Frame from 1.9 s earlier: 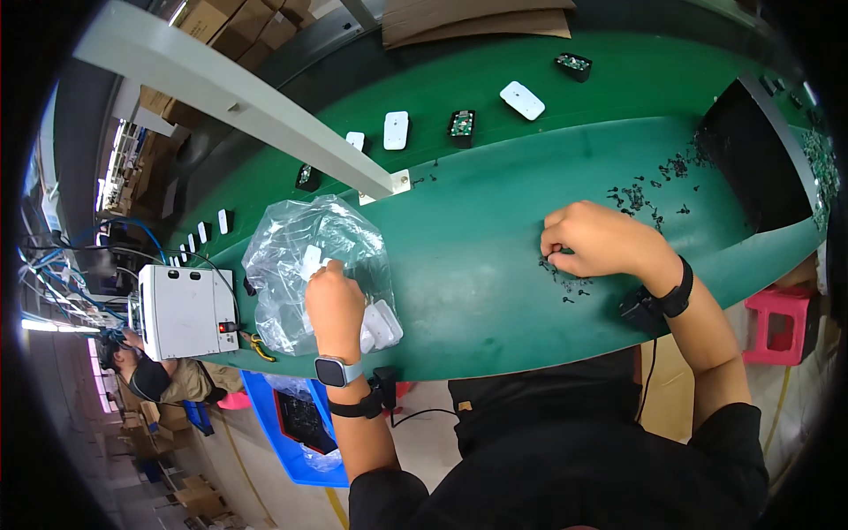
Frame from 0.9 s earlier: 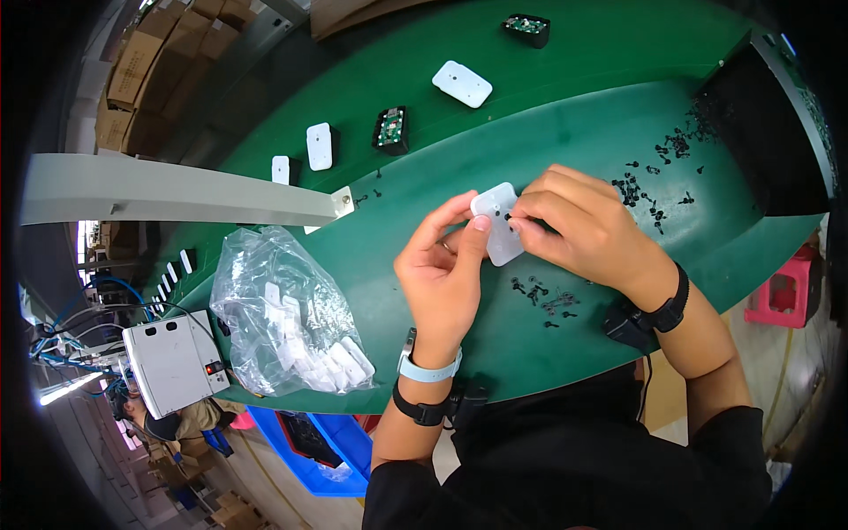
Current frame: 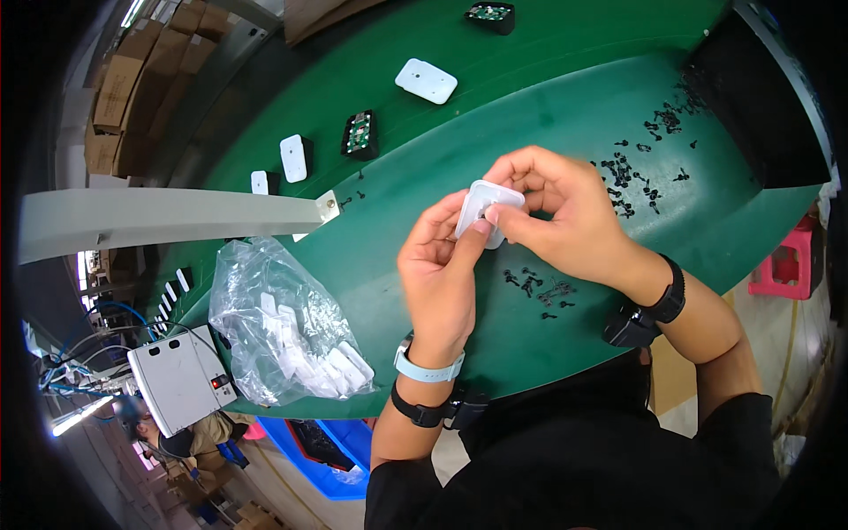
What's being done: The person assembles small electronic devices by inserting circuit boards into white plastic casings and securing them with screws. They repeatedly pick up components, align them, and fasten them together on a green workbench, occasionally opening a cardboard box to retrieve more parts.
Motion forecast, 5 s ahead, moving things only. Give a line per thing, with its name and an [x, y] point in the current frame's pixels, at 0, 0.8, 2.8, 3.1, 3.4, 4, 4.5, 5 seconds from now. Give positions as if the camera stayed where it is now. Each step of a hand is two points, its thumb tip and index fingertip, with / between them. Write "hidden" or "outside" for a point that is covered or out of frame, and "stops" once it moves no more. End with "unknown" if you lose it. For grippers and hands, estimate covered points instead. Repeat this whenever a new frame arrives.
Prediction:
white plastic cover: [488, 212] [520, 197] [464, 126] [527, 15] [559, 24] [513, 34] stops
small black pin: [485, 215] [513, 192] hidden hidden hidden hidden hidden hidden
left hand: [480, 222]/[466, 188] [230, 234]/[214, 234] [460, 178]/[431, 148] [452, 171]/[451, 167] [436, 295]/[424, 280] [282, 314]/[261, 302] [275, 310]/[266, 307] [354, 343]/[338, 317]
right hand: [493, 214]/[487, 185] [558, 207]/[487, 151] [491, 152]/[489, 143] [529, 36]/[544, 28] [567, 24]/[574, 13] [486, 213]/[478, 204] [494, 215]/[491, 207] [565, 202]/[555, 197]

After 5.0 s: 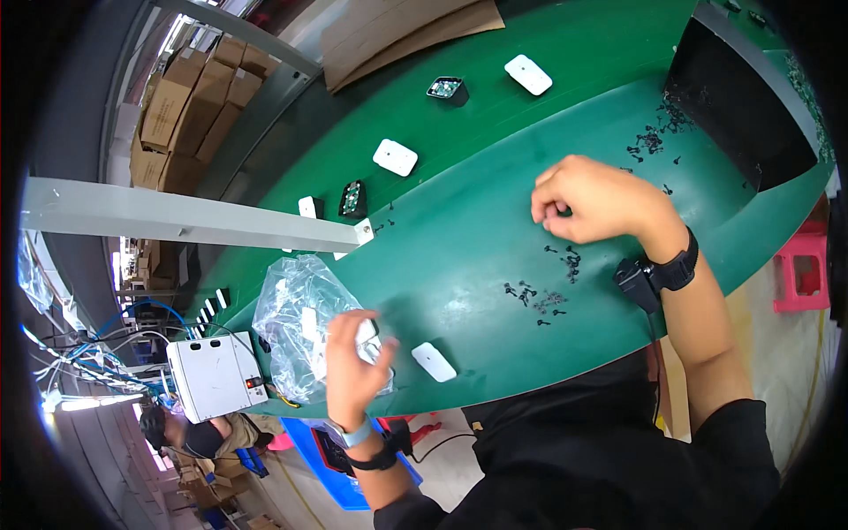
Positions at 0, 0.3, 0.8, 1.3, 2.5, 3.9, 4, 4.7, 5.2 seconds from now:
white plastic cover: [433, 362] [451, 362] [440, 338] [483, 216] [493, 224] [490, 221] [484, 225] [517, 181] [526, 172]
black housing with circuit board: [352, 199] [352, 199] [352, 199] [352, 199] [352, 199] [352, 199] [352, 199] [352, 199] [327, 207]
small black pin: hidden hidden hidden [492, 225] [498, 223] hidden hidden [516, 170] [523, 162]
left hand: [383, 342]/[371, 318] [442, 368]/[427, 332] [448, 351]/[436, 335] [469, 225]/[499, 197] [493, 240]/[513, 241] [485, 227]/[487, 232] [485, 227]/[488, 232] [279, 241]/[274, 229] [333, 223]/[332, 210]
right hand: [557, 222]/[549, 218] [566, 240]/[558, 242] [538, 248]/[538, 245] [503, 227]/[508, 219] [519, 222]/[517, 212] [502, 228]/[491, 203] [503, 233]/[489, 201] [556, 166]/[489, 141] [550, 161]/[491, 136]

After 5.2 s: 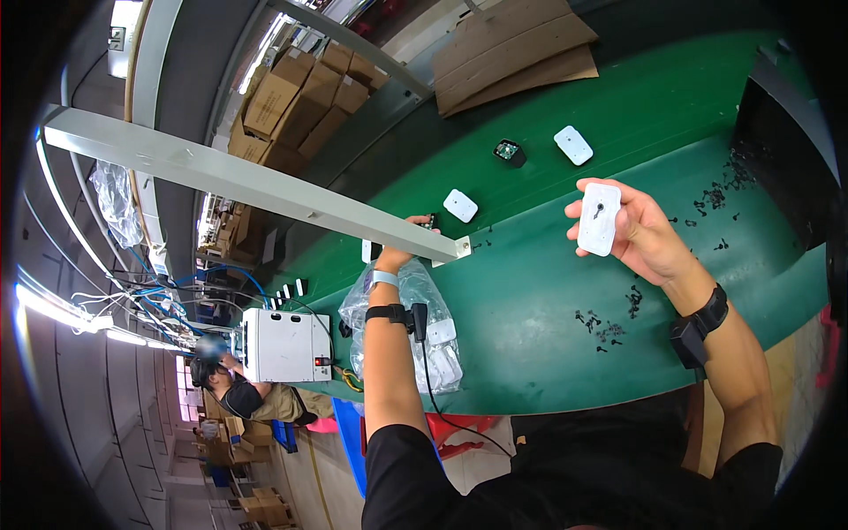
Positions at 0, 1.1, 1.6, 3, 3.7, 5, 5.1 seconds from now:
white plastic cover: [599, 219] [572, 239] [561, 225] [545, 160] stops
white plastic cover: hidden hidden hidden [447, 283] [559, 265] [569, 271] [566, 267]
black housing with circuit board: [429, 223] [552, 241] [550, 235] hidden hidden hidden hidden
left hand: [428, 238]/[428, 226] [558, 259]/[545, 223] [558, 250]/[547, 216] [445, 296]/[439, 280] [556, 266]/[558, 249] [569, 284]/[575, 276] [566, 278]/[572, 273]
right hand: [618, 211]/[576, 185] [570, 253]/[557, 222] [569, 251]/[567, 233] [600, 298]/[597, 296] [578, 271]/[580, 262] [578, 269]/[577, 252] [575, 272]/[575, 253]

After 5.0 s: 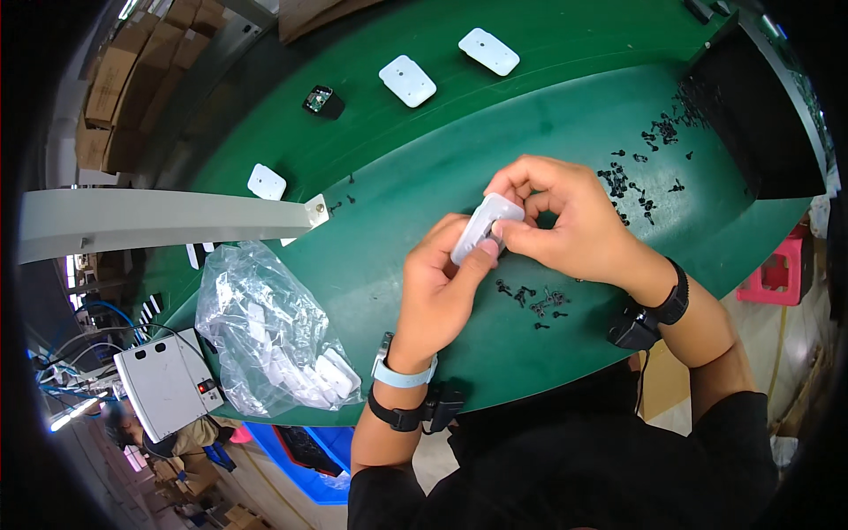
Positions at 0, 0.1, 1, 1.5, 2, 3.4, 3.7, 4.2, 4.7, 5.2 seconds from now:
white plastic cover: [486, 228] [481, 223] [480, 237] [482, 242] [515, 167] [480, 192] [481, 180] [521, 34] [497, 53] [497, 53]
black housing with circuit board: [322, 102] [322, 102] [322, 102] [322, 102] [297, 110] [463, 203] [457, 196] hidden hidden hidden
small black pin: [490, 229] [486, 227] [487, 239] [483, 241] [515, 155] hidden hidden hidden hidden hidden
left hand: [488, 246]/[493, 232] [482, 238]/[488, 229] [482, 251]/[483, 229] [468, 242]/[486, 226] [322, 110]/[290, 118] [463, 224]/[438, 210] [461, 210]/[436, 198] [424, 173]/[413, 177] [323, 341]/[312, 325] [334, 365]/[321, 345]
right hand: [502, 226]/[499, 200] [498, 231]/[495, 202] [500, 239]/[486, 203] [492, 292]/[472, 202] [541, 168]/[485, 124] [494, 235]/[484, 193] [490, 221]/[488, 191] [517, 53]/[534, 38] outside unknown

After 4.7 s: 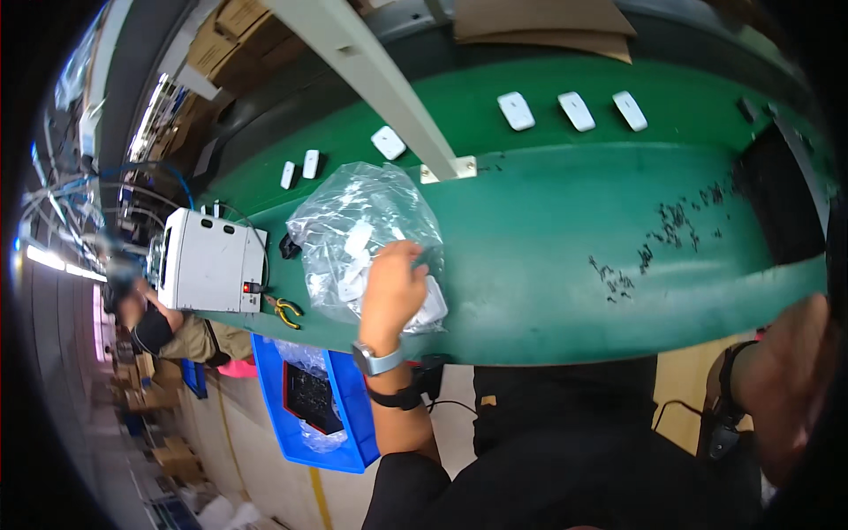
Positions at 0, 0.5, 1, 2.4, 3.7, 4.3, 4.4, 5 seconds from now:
white plastic cover: hidden [419, 294] [499, 197] [580, 177] [590, 193] [587, 195] [589, 200] [735, 157]
small black pin: hidden hidden hidden [599, 174] [597, 192] [590, 197] [589, 198] [736, 153]
left hand: [426, 268]/[423, 252] [419, 297]/[417, 275] [480, 190]/[482, 187] [583, 189]/[562, 150] [598, 211]/[578, 183] [584, 198]/[582, 192] [580, 198]/[582, 189] [671, 85]/[663, 69]

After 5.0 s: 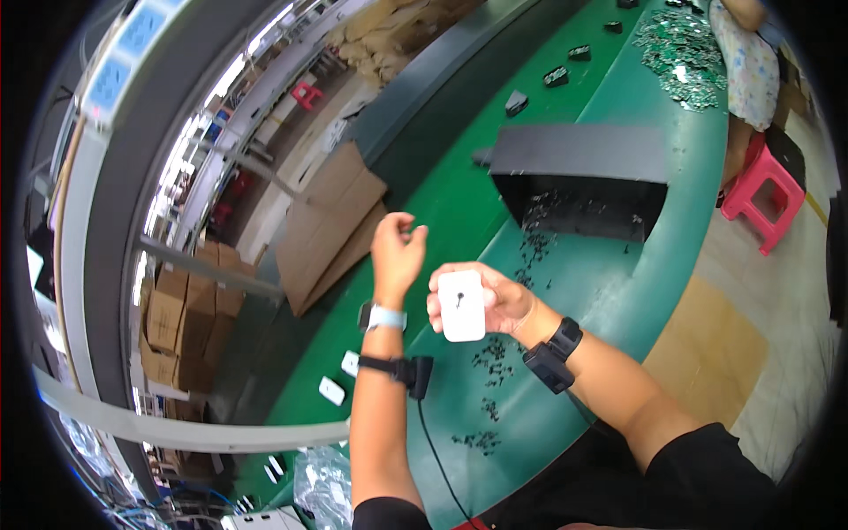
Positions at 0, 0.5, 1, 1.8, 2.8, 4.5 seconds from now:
white plastic cover: [351, 363] [351, 363] [351, 363] [351, 363] [351, 363] [335, 387]
white plastic cover: [461, 305] [508, 272] [435, 305] [413, 374] [411, 384] [365, 341]
black housing with circuit board: [482, 158] [434, 235] [371, 340] [401, 381] [396, 390] hidden
small black pin: [460, 299] [503, 268] [438, 297] hidden hidden hidden
left hand: [421, 230]/[407, 221] [498, 168]/[485, 152] [362, 340]/[380, 319] [422, 385]/[414, 362] [427, 394]/[413, 365] [334, 401]/[333, 400]
right hand: [495, 293]/[430, 285] [539, 261]/[472, 252] [450, 295]/[420, 282] [430, 393]/[408, 359] [428, 401]/[413, 376] [353, 376]/[350, 362]

